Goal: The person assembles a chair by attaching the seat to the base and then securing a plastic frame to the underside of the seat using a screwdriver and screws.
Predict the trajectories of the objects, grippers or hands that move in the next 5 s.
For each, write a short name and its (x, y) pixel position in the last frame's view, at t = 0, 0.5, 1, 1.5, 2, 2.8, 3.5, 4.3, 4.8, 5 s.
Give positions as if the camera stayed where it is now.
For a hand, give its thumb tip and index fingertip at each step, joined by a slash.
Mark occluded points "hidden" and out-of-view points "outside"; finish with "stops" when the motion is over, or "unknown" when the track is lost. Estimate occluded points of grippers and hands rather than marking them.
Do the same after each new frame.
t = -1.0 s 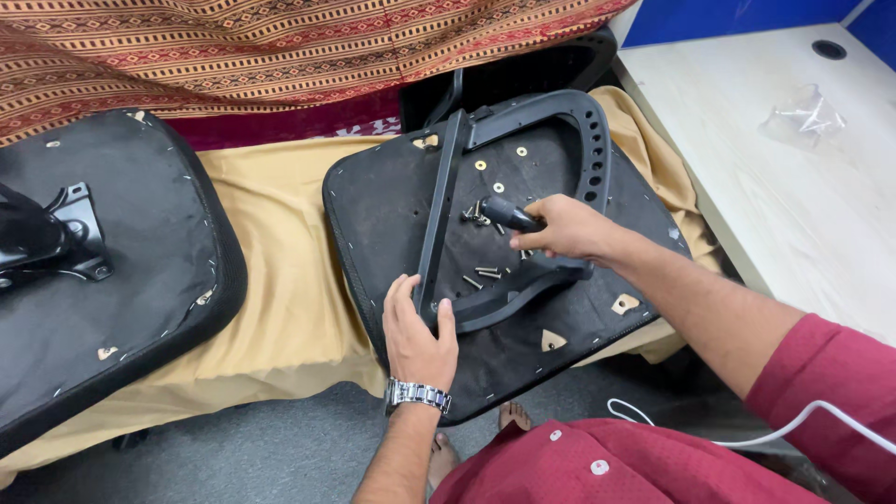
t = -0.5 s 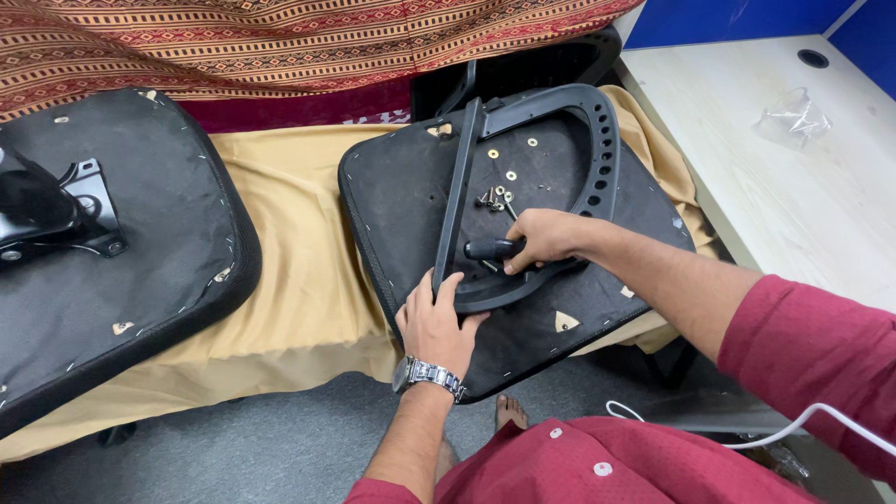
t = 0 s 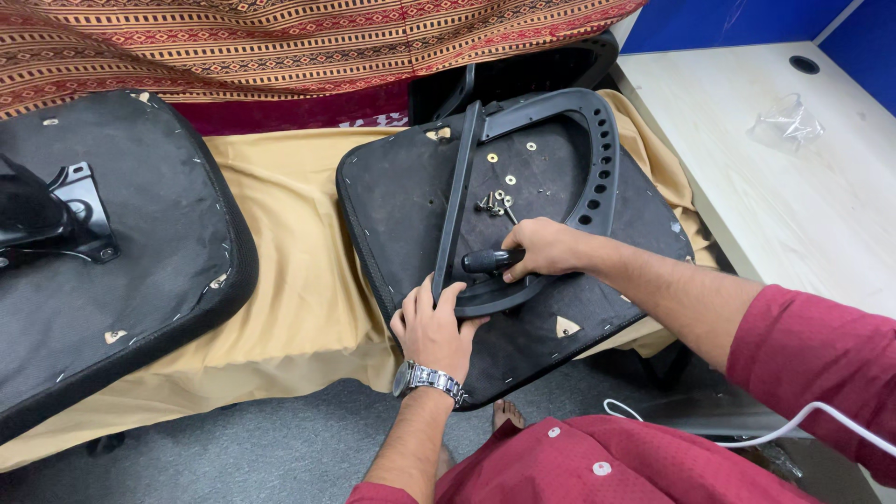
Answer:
black-handled screwdriver: (493, 260) (494, 268) (495, 273) (499, 264) (494, 257) (493, 256) (505, 191) (550, 191) (541, 200) (538, 203)
left hand: (484, 318)/(460, 284) (484, 319)/(459, 285) (486, 319)/(460, 285) (483, 319)/(460, 285) (484, 319)/(459, 283) (487, 320)/(461, 280) (506, 312)/(473, 272) (497, 312)/(497, 273) stops
right hand: (510, 281)/(510, 265) (512, 282)/(505, 268) (515, 283)/(505, 269) (514, 280)/(510, 268) (516, 280)/(510, 264) (515, 278)/(512, 271) (505, 217)/(518, 220) (525, 213)/(518, 221) (516, 222)/(510, 225) (514, 227)/(509, 229)

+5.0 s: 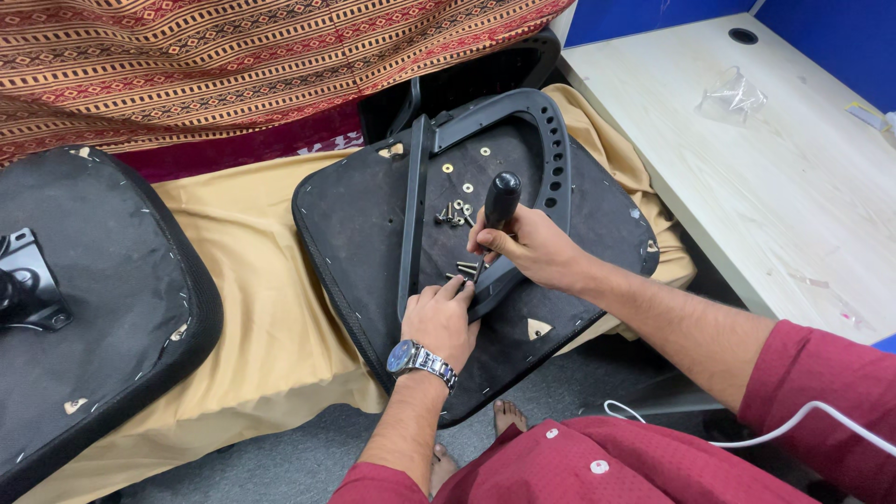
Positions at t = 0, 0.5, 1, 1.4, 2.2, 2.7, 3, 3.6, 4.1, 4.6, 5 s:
black-handled screwdriver: (498, 209) (491, 219) (473, 258) (472, 260) (465, 262) (476, 257) (469, 253) (480, 250) (471, 256) (484, 251) (490, 245)
left hand: (475, 322)/(469, 285) (507, 316)/(467, 278) (473, 287)/(465, 280) (469, 287)/(464, 291) stops
right hand: (477, 235)/(473, 237) (471, 250)/(471, 244) (465, 286)/(466, 266) (460, 291)/(457, 273) (461, 292)/(455, 273) (464, 292)/(467, 262) (469, 284)/(452, 262) (464, 290)/(469, 262) (460, 293)/(479, 253) (463, 289)/(465, 273) (468, 291)/(473, 260)

